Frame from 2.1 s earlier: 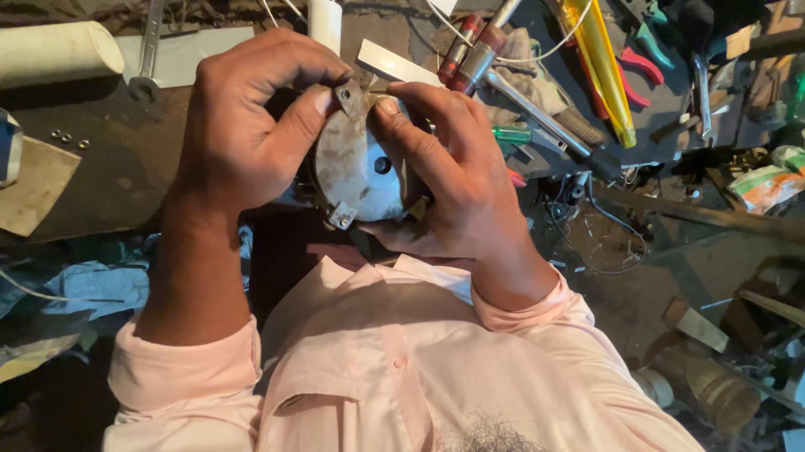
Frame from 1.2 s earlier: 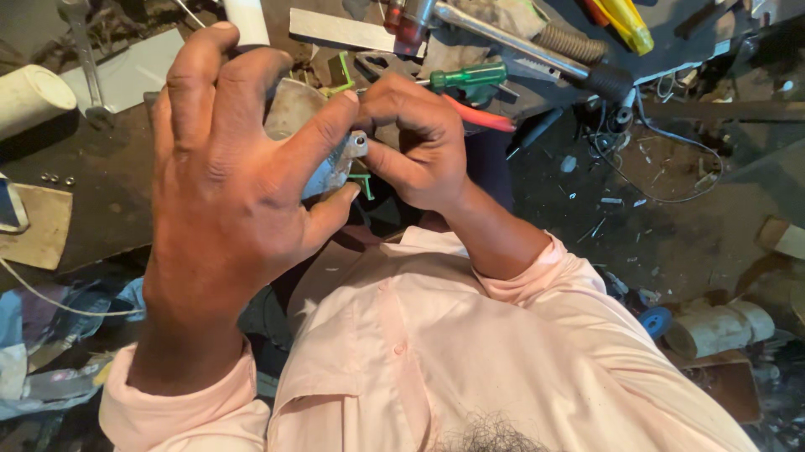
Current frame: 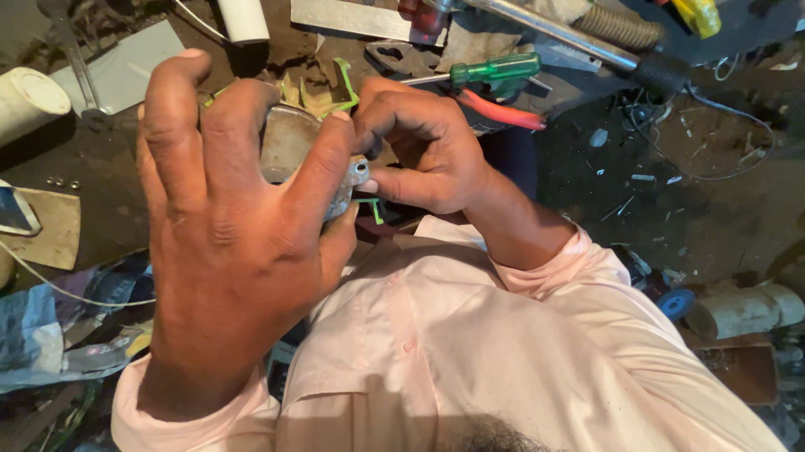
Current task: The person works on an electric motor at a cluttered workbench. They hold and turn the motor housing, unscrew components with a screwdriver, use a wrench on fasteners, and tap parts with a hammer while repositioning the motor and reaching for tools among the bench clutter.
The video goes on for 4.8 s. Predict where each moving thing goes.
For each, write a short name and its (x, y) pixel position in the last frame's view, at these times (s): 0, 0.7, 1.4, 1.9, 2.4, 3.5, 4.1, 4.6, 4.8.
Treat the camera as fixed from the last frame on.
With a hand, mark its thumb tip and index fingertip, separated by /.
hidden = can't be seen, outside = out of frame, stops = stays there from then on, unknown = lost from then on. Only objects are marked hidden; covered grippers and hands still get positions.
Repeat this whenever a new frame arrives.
electric motor with round metal end cover and green base: (306, 153) (298, 138) (295, 158) (305, 170) (296, 175) (295, 167) (311, 158) (316, 159) (320, 168)
left hand: (343, 201)/(340, 126) (347, 190)/(334, 108) (204, 108)/(198, 45) (272, 98)/(251, 79) (265, 90)/(243, 80) (308, 222)/(190, 119) (367, 218)/(290, 54) (360, 209)/(305, 84) (362, 221)/(316, 103)
right hand: (363, 183)/(364, 151) (385, 173)/(385, 125) (318, 255)/(326, 98) (324, 221)/(321, 113) (314, 231)/(291, 83) (312, 228)/(294, 63) (409, 155)/(404, 118) (375, 186)/(371, 142) (379, 197)/(375, 152)

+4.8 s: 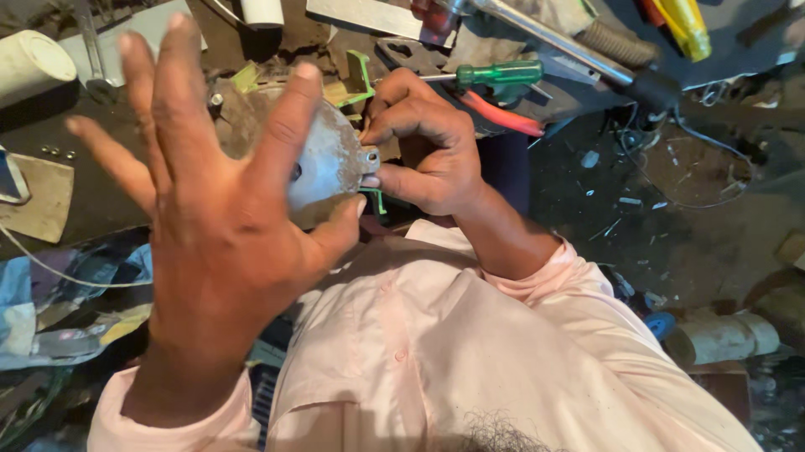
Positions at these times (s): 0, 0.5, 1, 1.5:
electric motor with round metal end cover and green base: (314, 153) (282, 134) (283, 135) (288, 127)
left hand: (353, 211)/(316, 84) (354, 192)/(328, 104) (360, 186)/(337, 109) (351, 183)/(339, 91)
right hand: (372, 188)/(371, 144) (364, 201)/(355, 157) (385, 190)/(372, 154) (340, 166)/(336, 44)

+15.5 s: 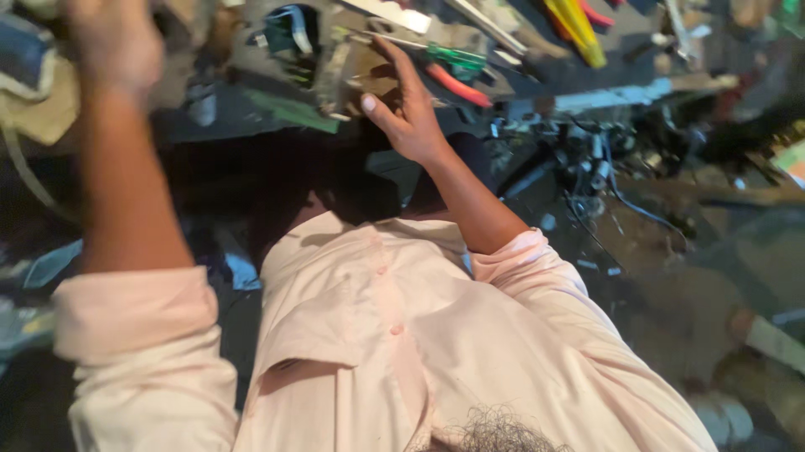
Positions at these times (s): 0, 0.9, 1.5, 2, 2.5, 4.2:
red-tipped hammer with chrome handle and black grip: (488, 28) outside hidden hidden outside hidden
small dark metal part: hidden (155, 157) (177, 153) (188, 155) (219, 160) (115, 96)
left hand: outside (156, 158)/(154, 153) (197, 152)/(188, 150) (211, 156)/(202, 155) (238, 160)/(221, 150) (148, 82)/(108, 69)
right hand: (364, 100)/(378, 43) (477, 18)/(457, 14) outside outside (471, 31)/(464, 1) (406, 177)/(408, 157)

